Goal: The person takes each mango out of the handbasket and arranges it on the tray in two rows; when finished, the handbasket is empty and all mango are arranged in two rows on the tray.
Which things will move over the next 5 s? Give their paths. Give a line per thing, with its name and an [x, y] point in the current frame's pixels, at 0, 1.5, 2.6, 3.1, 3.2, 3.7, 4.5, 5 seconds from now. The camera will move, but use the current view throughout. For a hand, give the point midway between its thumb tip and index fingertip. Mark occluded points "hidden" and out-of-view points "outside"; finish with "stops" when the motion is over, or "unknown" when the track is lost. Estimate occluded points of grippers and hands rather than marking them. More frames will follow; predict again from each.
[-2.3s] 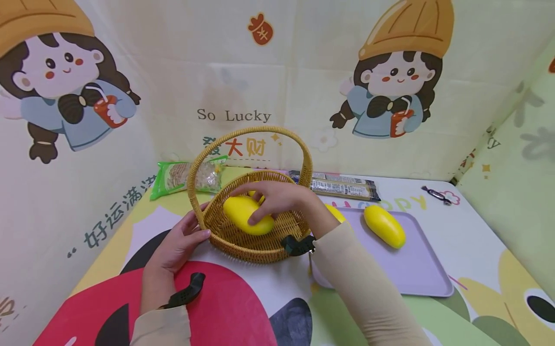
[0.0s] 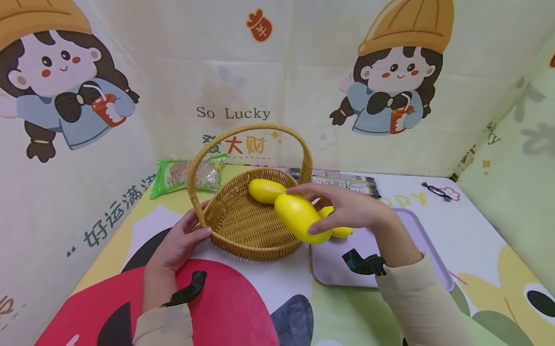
yellow mango: [302, 218] [342, 245] [344, 260] [340, 256] stops
right hand: [298, 213] [341, 239] [341, 255] [338, 252] [339, 252] [339, 252] [341, 250] [342, 248]

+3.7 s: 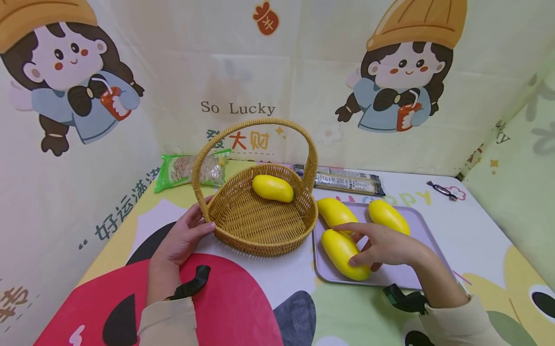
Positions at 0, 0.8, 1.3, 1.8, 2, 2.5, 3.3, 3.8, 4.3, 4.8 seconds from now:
right hand: [343, 250] [345, 248] [346, 246] [343, 234] [341, 228] [326, 217] [299, 198] [276, 200] [261, 197] [261, 193]

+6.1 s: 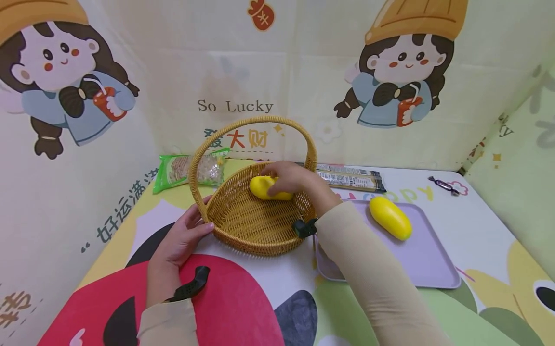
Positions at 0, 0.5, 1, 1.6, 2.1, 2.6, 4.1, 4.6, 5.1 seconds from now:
yellow mango: [271, 188] [271, 194] [266, 200] [264, 201] [262, 196] [261, 195] [261, 196] [276, 197] [295, 200]
right hand: [264, 185] [263, 190] [261, 196] [259, 197] [257, 191] [256, 191] [257, 192] [274, 191] [296, 195]

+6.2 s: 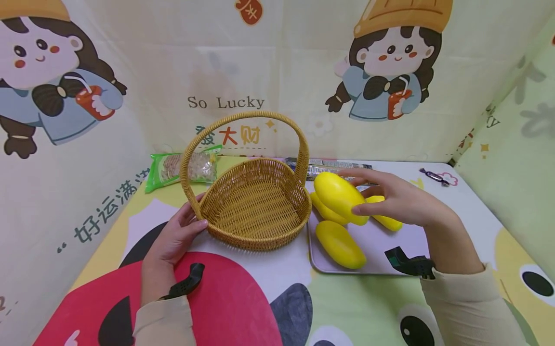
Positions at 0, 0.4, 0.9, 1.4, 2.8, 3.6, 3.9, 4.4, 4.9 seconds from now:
yellow mango: [341, 199] [367, 209] [389, 224] [401, 236] [404, 249] stops
left hand: [204, 207] [204, 208] [205, 207] [205, 208] [204, 207] [204, 207] [204, 207] [204, 207] [188, 191]
right hand: [345, 193] [372, 205] [397, 218] [409, 232] [411, 246] [412, 244] [412, 244] [409, 236] [409, 226]

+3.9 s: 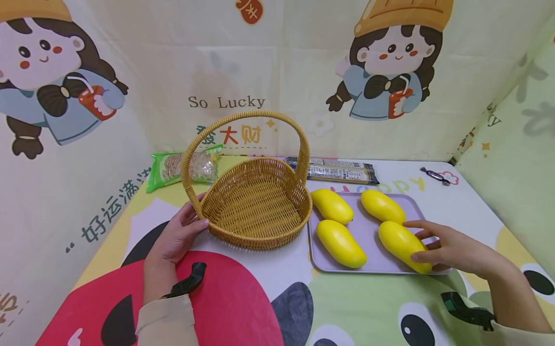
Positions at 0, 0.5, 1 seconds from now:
left hand: [205, 207] [205, 206] [189, 190]
right hand: [413, 243] [410, 235] [409, 226]

